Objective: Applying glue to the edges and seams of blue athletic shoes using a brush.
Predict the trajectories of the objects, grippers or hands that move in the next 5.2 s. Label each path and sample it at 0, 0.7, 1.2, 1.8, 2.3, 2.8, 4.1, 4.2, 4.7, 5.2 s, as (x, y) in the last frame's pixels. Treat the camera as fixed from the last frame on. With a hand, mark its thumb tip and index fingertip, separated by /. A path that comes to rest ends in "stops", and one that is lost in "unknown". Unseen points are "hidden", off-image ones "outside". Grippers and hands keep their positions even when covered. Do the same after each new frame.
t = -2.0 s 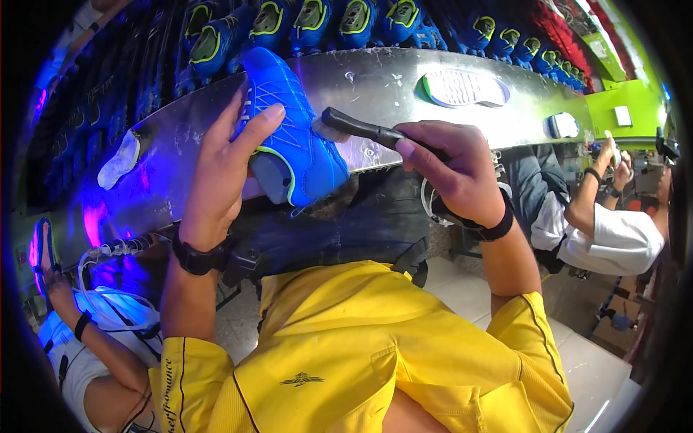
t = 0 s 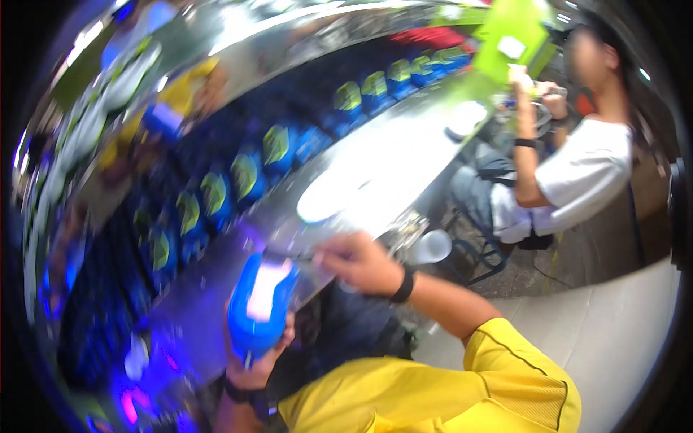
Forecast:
black-handled glue brush: (295, 257) (402, 211) (394, 228) (338, 243) (255, 292) (244, 316) (260, 354) (262, 353) (249, 323) (228, 304)
blue athletic shoe: (261, 306) (318, 107) (254, 190) stops
blue athletic shoe: hidden hidden (289, 150) (206, 190) (200, 336) (230, 364) (230, 357) (230, 354) (223, 323) (198, 310)
left hand: (249, 320)/(263, 303) (315, 107)/(294, 94) (296, 113)/(285, 109) (204, 184)/(212, 179) (224, 339)/(180, 322) (244, 363)/(210, 361) (247, 355)/(208, 345) (246, 353)/(205, 342) (226, 335)/(195, 310) (214, 324)/(182, 300)
right hand: (317, 261)/(312, 252) (414, 224)/(405, 224) (403, 240)/(395, 237) (354, 258)/(345, 252) (273, 304)/(274, 297) (257, 322)/(262, 319) (282, 362)/(275, 355) (284, 362)/(276, 354) (277, 327)/(264, 317) (246, 314)/(236, 303)

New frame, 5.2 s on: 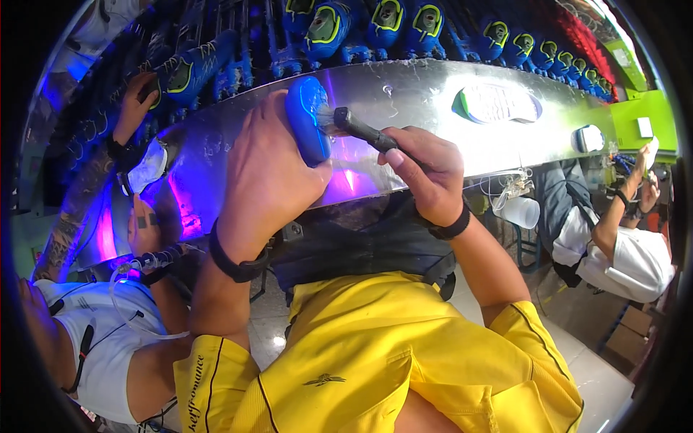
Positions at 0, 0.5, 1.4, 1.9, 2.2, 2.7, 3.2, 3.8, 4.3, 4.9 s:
black-handled glue brush: (368, 133) (359, 151) (399, 152) (407, 191) (415, 197) (439, 170) (453, 147) (475, 147) (479, 131) (537, 163)
blue athletic shoe: (309, 121) (281, 110) (341, 202) (335, 183) (336, 180) (355, 178) (374, 166) (395, 165) (451, 155) (536, 39)
left hand: (317, 149)/(297, 95) (292, 151)/(263, 88) (341, 216)/(320, 139) (322, 175)/(299, 121) (319, 160)/(302, 112) (312, 131)/(325, 134) (310, 154)/(348, 161) (353, 161)/(399, 189) (383, 123)/(435, 159) (491, 34)/(479, 20)
right hand: (387, 159)/(380, 139) (377, 167)/(370, 160) (420, 178)/(416, 161) (432, 210)/(426, 193) (444, 215)/(438, 197) (475, 189)/(471, 168) (491, 166)/(492, 135) (500, 162)/(499, 138) (495, 155)/(491, 148) (544, 180)/(534, 177)

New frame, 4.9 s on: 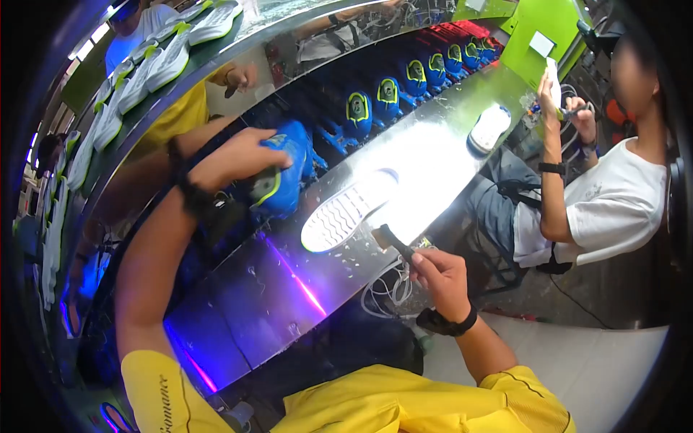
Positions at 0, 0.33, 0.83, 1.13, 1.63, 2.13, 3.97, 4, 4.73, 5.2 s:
black-handled glue brush: (398, 246) (405, 253) (391, 259) (381, 275) (322, 297) (312, 315) (258, 357) (255, 355) (263, 372) (253, 355)
blue athletic shoe: (284, 168) (323, 131) (297, 170) stops
blue athletic shoe: hidden hidden (268, 180) (257, 190) (206, 311) (283, 367) (235, 383) (235, 383) (232, 374) (228, 355)
left hand: (285, 167)/(283, 146) (335, 122)/(318, 108) (275, 163)/(266, 148) (243, 172)/(243, 170) (209, 317)/(192, 287) (276, 380)/(268, 349) (252, 381)/(219, 378) (252, 382)/(219, 379) (249, 373)/(211, 364) (235, 360)/(202, 344)
right hand: (414, 258)/(405, 259) (419, 264)/(410, 264) (404, 273)/(396, 271) (393, 288)/(386, 287) (340, 310)/(333, 306) (331, 327)/(324, 324) (271, 362)/(274, 360) (270, 360)/(273, 358) (279, 381)/(275, 372) (275, 365)/(268, 354)

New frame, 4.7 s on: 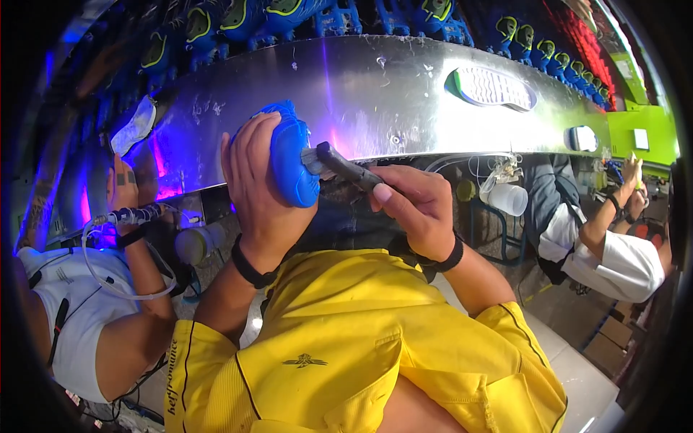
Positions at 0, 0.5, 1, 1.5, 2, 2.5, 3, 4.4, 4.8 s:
black-handled glue brush: (350, 170) (386, 130) (342, 93) (331, 112) (354, 102) (392, 98) (395, 143) (457, 96) (475, 95)
blue athletic shoe: (290, 155) (317, 124) (288, 100) (269, 85) (284, 122) (313, 143) (304, 122) (331, 102) (355, 98)
left hand: (303, 169)/(283, 117) (308, 137)/(297, 80) (291, 125)/(267, 65) (279, 117)/(259, 72) (280, 139)/(253, 80) (311, 163)/(294, 94) (290, 121)/(282, 76) (319, 94)/(370, 115) (368, 77)/(406, 104)
right hand: (375, 190)/(365, 179) (418, 159)/(414, 140) (366, 112)/(361, 95) (349, 130)/(345, 115) (379, 128)/(376, 118) (413, 122)/(413, 108) (423, 164)/(418, 149) (481, 116)/(479, 95) (489, 116)/(488, 103)

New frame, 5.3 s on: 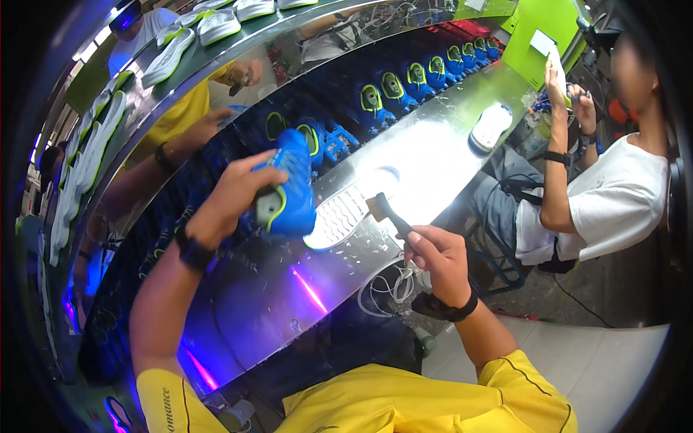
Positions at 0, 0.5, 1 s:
black-handled glue brush: (396, 221) (414, 226) (396, 228)
blue athletic shoe: (286, 186) (337, 138) (314, 148)
left hand: (283, 176)/(288, 159) (344, 117)/(328, 102) (274, 131)/(269, 126)
right hand: (410, 237)/(399, 237) (426, 240)/(416, 241) (409, 244)/(398, 243)

